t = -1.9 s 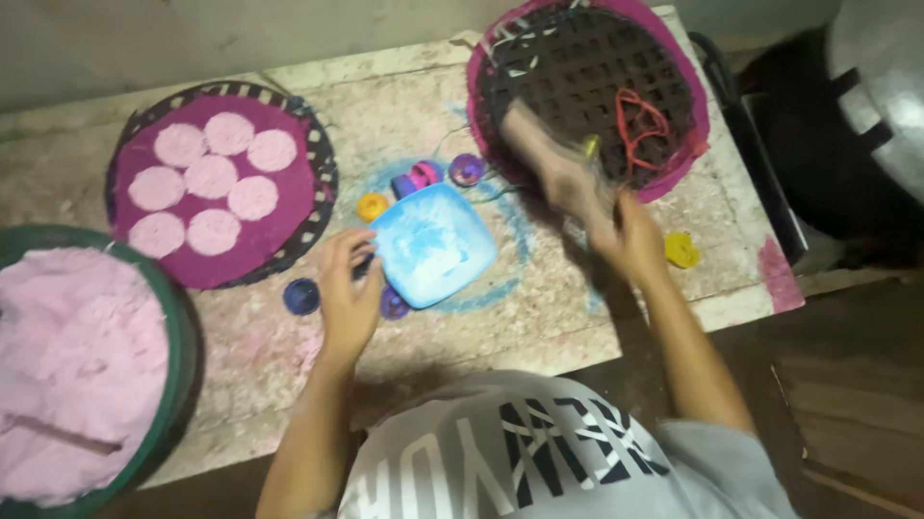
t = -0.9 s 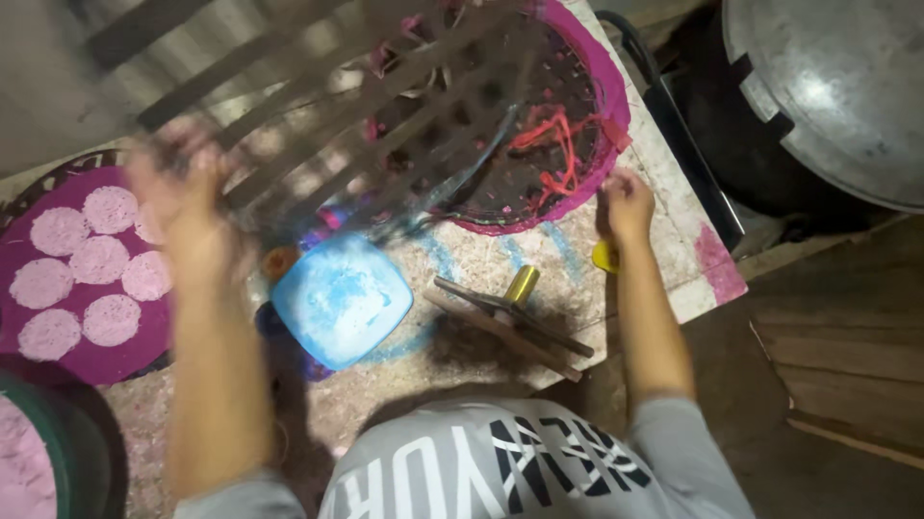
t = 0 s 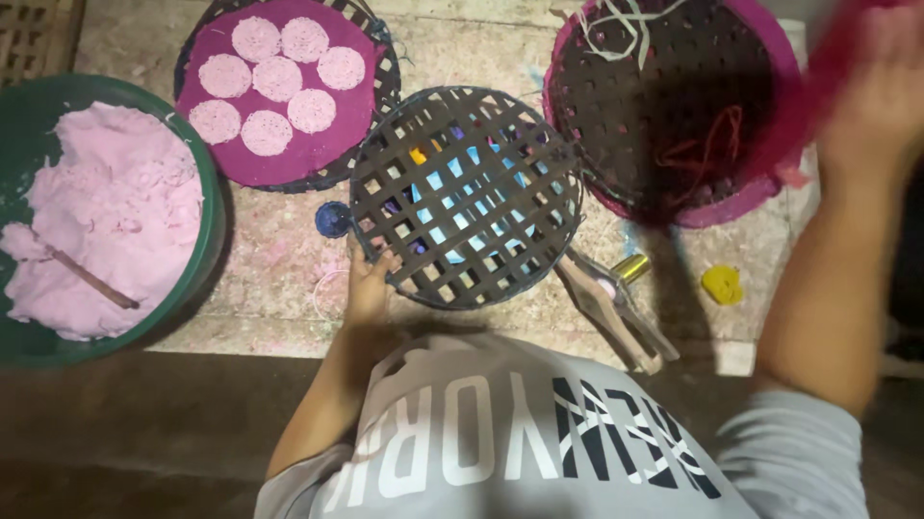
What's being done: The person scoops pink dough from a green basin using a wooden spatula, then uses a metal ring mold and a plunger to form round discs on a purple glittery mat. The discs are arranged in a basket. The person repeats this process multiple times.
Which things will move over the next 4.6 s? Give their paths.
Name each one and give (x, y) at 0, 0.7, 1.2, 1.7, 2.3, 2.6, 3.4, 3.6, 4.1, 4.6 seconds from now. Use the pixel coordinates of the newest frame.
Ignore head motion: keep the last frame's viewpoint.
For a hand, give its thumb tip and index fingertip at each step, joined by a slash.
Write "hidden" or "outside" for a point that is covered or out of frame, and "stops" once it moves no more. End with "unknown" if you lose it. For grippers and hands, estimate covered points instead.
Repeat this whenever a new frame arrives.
wooden dough press with brass cylinder: (609, 303) (609, 303) (652, 292) (558, 190) (445, 191) (455, 204) (493, 193) (569, 159) (665, 203) (576, 215)
dark woven round tray: (465, 196) (474, 195) (496, 201) stops
glittery magenta round mat: (820, 79) (473, 183) (496, 193) stops
thin pale ring mold: (335, 293) (335, 293) (335, 293) (433, 222) (446, 227) (446, 227) (446, 227) (446, 227) (446, 227) (429, 242)
left hand: (389, 254)/(375, 232) (390, 260)/(394, 244) (327, 274)/(325, 278) (416, 201)/(403, 178) (312, 131)/(333, 146) (337, 151)/(353, 166) (368, 134)/(390, 142) (393, 198)/(397, 170) (402, 219)/(404, 217) (411, 250)/(427, 219)
right hand: (859, 65)/(890, 31) (450, 295)/(454, 274) (650, 345)/(690, 315) (574, 245)/(543, 232) (459, 189)/(497, 235) (457, 199)/(495, 237) (519, 196)/(535, 224) (581, 179)/(578, 231) (661, 268)/(595, 277) (584, 263)/(531, 305)

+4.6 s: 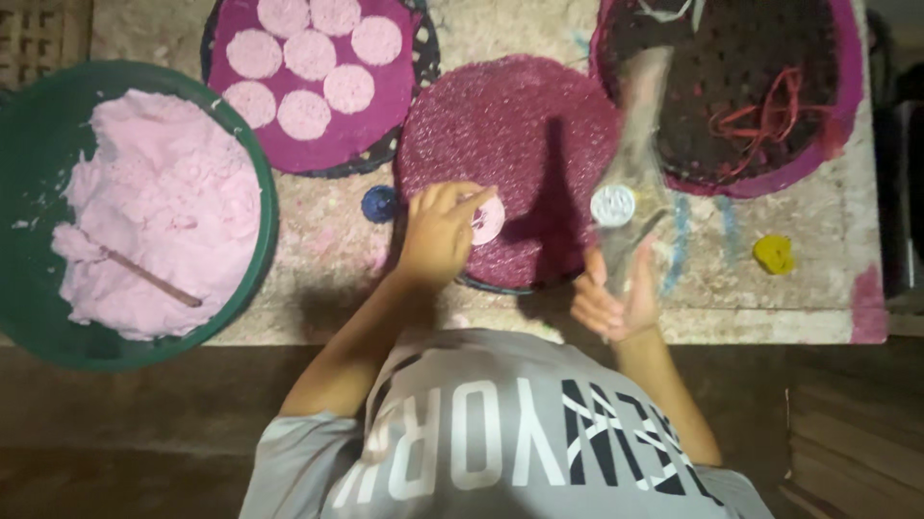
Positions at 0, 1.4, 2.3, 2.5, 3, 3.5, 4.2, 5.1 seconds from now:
wooden dough press with brass cylinder: (632, 187) outside outside outside outside outside outside outside
thin pale ring mold: (478, 216) (266, 292) stops
wooden spatula: (141, 272) hidden hidden hidden hidden hidden hidden (76, 290)
left hand: (474, 223)/(494, 190) outside (71, 349)/(101, 335) (28, 355)/(47, 323) outside/(7, 308) outside outside outside
right hand: (653, 235)/(603, 276) outside outside outside outside (103, 254)/(89, 243) outside (88, 298)/(87, 277)

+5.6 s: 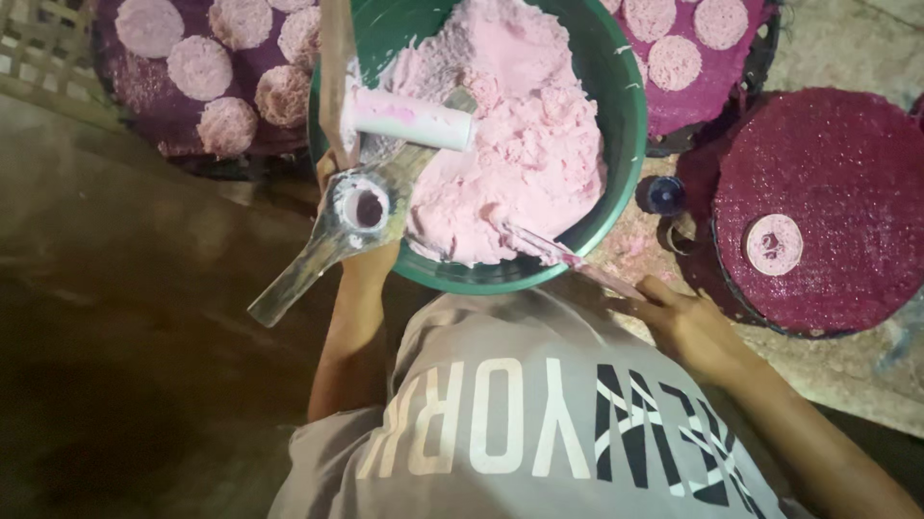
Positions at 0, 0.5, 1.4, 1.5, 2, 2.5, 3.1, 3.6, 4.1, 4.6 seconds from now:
wooden dough press with brass cylinder: (364, 202) (374, 206) (382, 224) (391, 228) (420, 237) (430, 238) (399, 252) (389, 227) (344, 196) (386, 251)
wooden spatula: (577, 264) (608, 253) (615, 319) (553, 323) (490, 343) (499, 332) (693, 322) (696, 242) (655, 174) (590, 196)
left hand: (388, 183)/(370, 153) (393, 181)/(375, 151) (382, 187)/(361, 151) (387, 188)/(364, 152) (411, 196)/(388, 157) (419, 201)/(403, 155) (417, 205)/(375, 162) (403, 188)/(382, 150) (389, 193)/(371, 162) (359, 201)/(334, 178)
right hand: (652, 326)/(630, 306) (685, 296)/(654, 254) (659, 310)/(657, 277) (649, 404)/(652, 366) (497, 380)/(499, 363) (509, 366)/(502, 351) (703, 311)/(703, 283) (865, 197)/(839, 182) (787, 158)/(776, 159) (649, 219)/(635, 193)

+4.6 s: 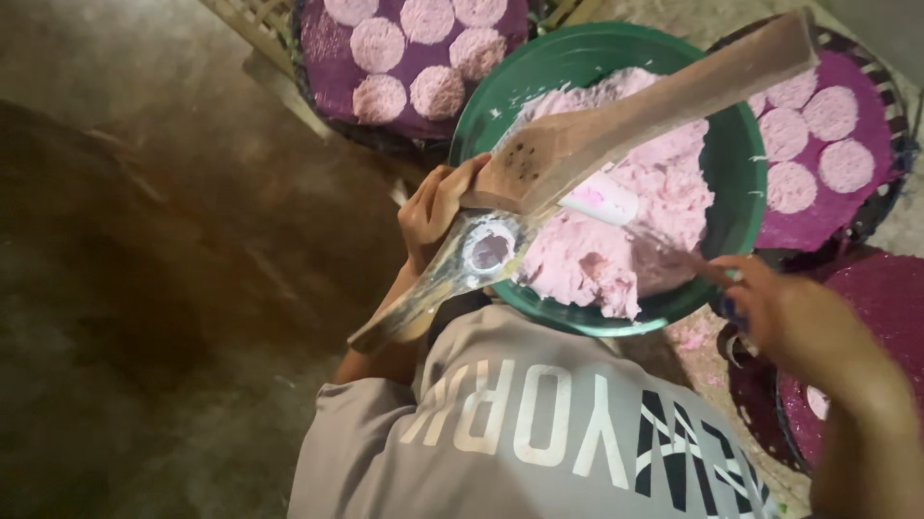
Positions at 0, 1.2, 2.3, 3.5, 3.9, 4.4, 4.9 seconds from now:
wooden dough press with brass cylinder: (494, 238) (467, 172) (545, 180) (556, 141) (539, 120) (479, 39) (836, 320)
wooden spatula: (679, 255) (573, 226) (646, 219) (605, 123) (645, 140) (595, 196) (555, 193)
left hand: (485, 188)/(478, 159) (518, 154)/(504, 109) (574, 204)/(585, 167) (556, 162)/(558, 109) (557, 120)/(564, 65) (513, 81)/(510, 56) (723, 326)/(748, 311)
right hand: (733, 293)/(724, 266) (614, 247)/(582, 221) (775, 231)/(750, 221) (658, 206)/(644, 150) (663, 187)/(660, 150) (628, 222)/(619, 178) outside

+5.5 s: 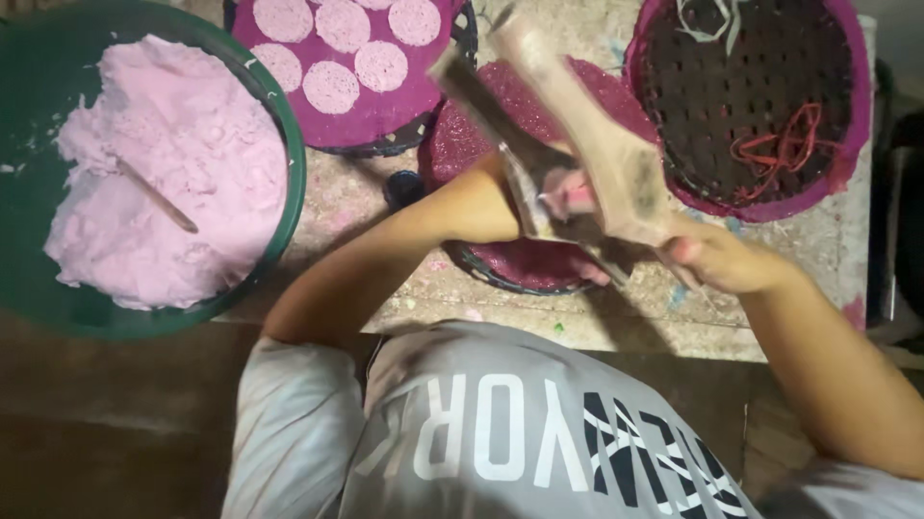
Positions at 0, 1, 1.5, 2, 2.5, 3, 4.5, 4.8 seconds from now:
wooden dough press with brass cylinder: (585, 187) (569, 163) (608, 164) (673, 205) (687, 205) (697, 202) (685, 211) (684, 210)
thin pale ring mold: (510, 223) (510, 223) (512, 193) (515, 190) (517, 190) (496, 127) (511, 148) (511, 148)
left hand: (585, 215)/(586, 185) (459, 45)/(498, 59) (503, 215)/(511, 160) (490, 226)/(514, 196) (516, 231)/(506, 146) (495, 157)/(447, 76) (641, 288)/(654, 252) (636, 281)/(652, 252)
right hand: (681, 250)/(577, 214) (629, 196)/(602, 226) (665, 208)/(608, 200) (717, 269)/(631, 227) (729, 267)/(627, 230) (728, 262)/(620, 243) (659, 244)/(621, 287) (670, 232)/(620, 281)

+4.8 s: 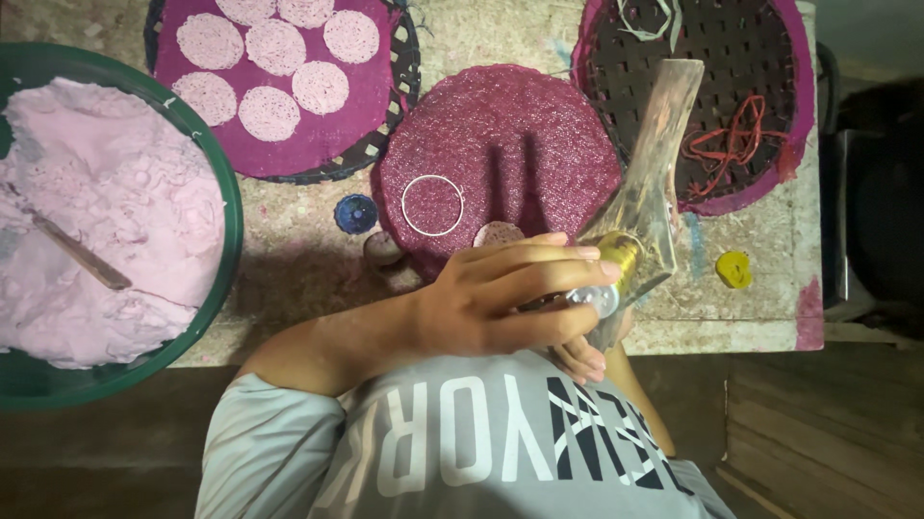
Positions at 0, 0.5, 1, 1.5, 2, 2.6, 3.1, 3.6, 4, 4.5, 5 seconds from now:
wooden dough press with brass cylinder: (638, 231) (674, 217) (650, 183) (533, 201) (500, 197) (482, 186) (494, 179) (500, 169) (586, 136) (662, 176) (696, 187)
thin pale ring mold: (433, 205) (439, 200) (449, 207) (467, 213) (467, 213) (467, 213) (467, 213) (470, 213) (470, 206) (474, 208) (479, 124)
left hand: (573, 335)/(585, 306) (460, 235)/(460, 192) (468, 237)/(472, 221) (384, 111)/(424, 118) (371, 117)/(385, 135) (352, 96)/(375, 119) (365, 86)/(390, 105) (414, 131)/(448, 131) (429, 230)/(437, 196) (482, 245)/(457, 164) (430, 130)/(419, 75)
right hand: (629, 250)/(576, 311) (727, 273)/(601, 268) (712, 255)/(592, 231) (590, 209)/(572, 258) (542, 213)/(554, 247) (526, 212)/(530, 228) (536, 192)/(551, 225) (540, 194)/(535, 205) (619, 196)/(576, 182) (681, 244)/(631, 207) (708, 257)/(670, 203)

